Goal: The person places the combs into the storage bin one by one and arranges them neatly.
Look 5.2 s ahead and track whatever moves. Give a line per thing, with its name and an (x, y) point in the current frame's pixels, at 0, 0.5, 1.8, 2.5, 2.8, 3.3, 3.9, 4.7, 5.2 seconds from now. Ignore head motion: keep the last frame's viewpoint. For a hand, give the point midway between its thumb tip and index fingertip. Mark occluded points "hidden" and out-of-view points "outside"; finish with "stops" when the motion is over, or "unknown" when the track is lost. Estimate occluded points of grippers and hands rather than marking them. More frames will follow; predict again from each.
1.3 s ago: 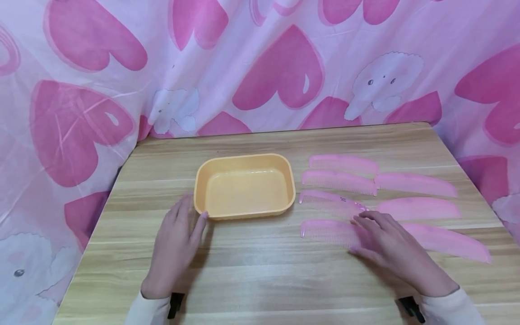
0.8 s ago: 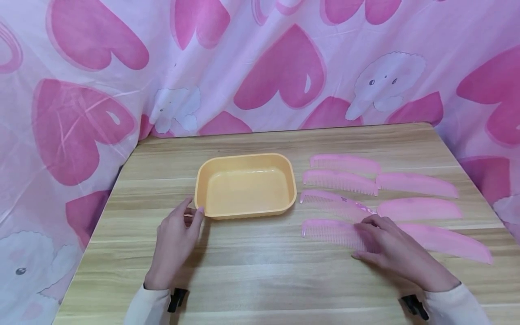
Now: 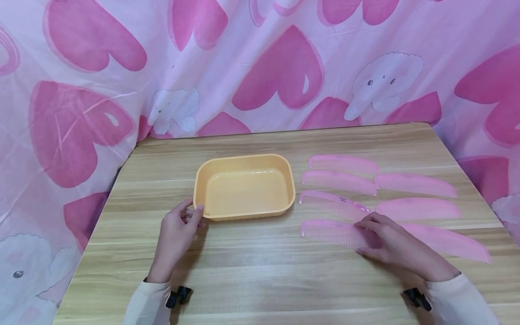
pink plastic comb: (340, 233) (340, 233) (339, 201) (281, 171) (262, 172) (251, 184) (250, 191) stops
right hand: (359, 242) (359, 243) (361, 207) (301, 176) (283, 173) (266, 184) (265, 192) (272, 177) (320, 181)

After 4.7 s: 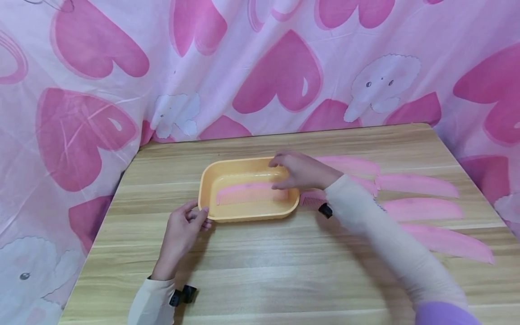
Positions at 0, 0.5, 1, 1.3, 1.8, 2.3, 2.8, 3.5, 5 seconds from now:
pink comb with printed marking: (327, 201) (327, 201) (327, 201) (327, 201) (335, 203) (335, 203) (335, 204) (338, 193) (254, 173)
right hand: (272, 178) (319, 182) (348, 203) (349, 212) (350, 213) (352, 214) (352, 215) (357, 203) (272, 176)

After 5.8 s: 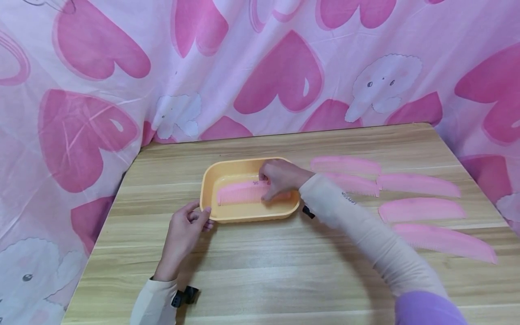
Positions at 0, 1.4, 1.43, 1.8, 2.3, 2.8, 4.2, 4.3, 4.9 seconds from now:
pink plastic comb: (350, 184) (350, 184) (350, 184) (350, 184) (350, 184) (338, 182) (339, 183) (339, 183) (336, 174)
right hand: (264, 192) (305, 167) (308, 167) (337, 172) (351, 178) (347, 184) (348, 186) (348, 186) (348, 177)

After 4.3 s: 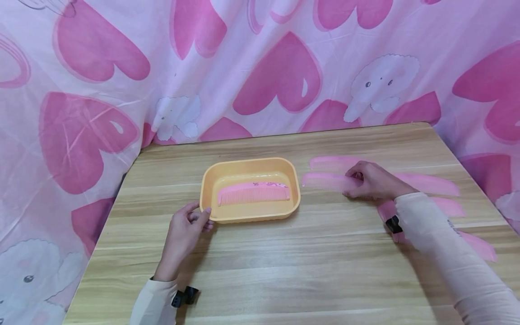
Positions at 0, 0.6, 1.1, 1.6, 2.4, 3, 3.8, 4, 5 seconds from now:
pink plastic comb: (337, 182) (335, 174) (321, 167) (292, 164) (252, 177) (250, 186) (253, 191) stops
right hand: (347, 186) (347, 177) (337, 171) (309, 168) (266, 179) (261, 188) (261, 191) (262, 186) (325, 164)

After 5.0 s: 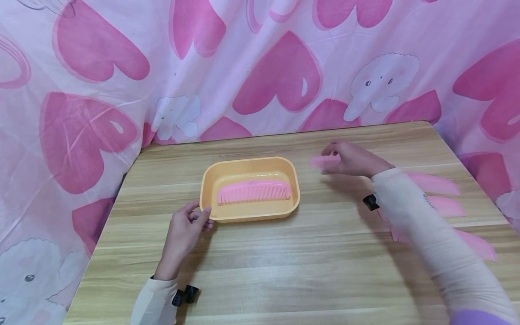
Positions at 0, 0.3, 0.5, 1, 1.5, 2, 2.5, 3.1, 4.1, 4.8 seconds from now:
pink plastic comb: (330, 163) (330, 163) (330, 163) (343, 163) (337, 164) (335, 163) (321, 158) (311, 157) (282, 156) (251, 177)
right hand: (325, 164) (343, 165) (350, 164) (352, 165) (348, 165) (346, 167) (335, 162) (325, 159) (298, 159) (265, 177)

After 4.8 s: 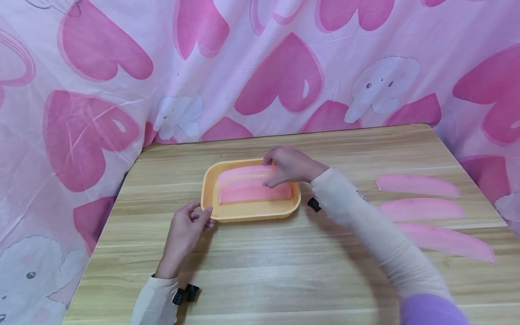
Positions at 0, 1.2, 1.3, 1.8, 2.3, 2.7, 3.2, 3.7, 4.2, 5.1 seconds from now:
pink plastic comb: (253, 177) (253, 190) stops
pink plastic comb: (418, 185) (418, 185) (418, 185) (418, 185) (418, 185) (418, 185) (418, 185) (416, 183) (404, 181) (363, 178)
right hand: (266, 177) (263, 188) (263, 186) (289, 165) (333, 163) (368, 167) (414, 179) (432, 188) (418, 184) (376, 182)

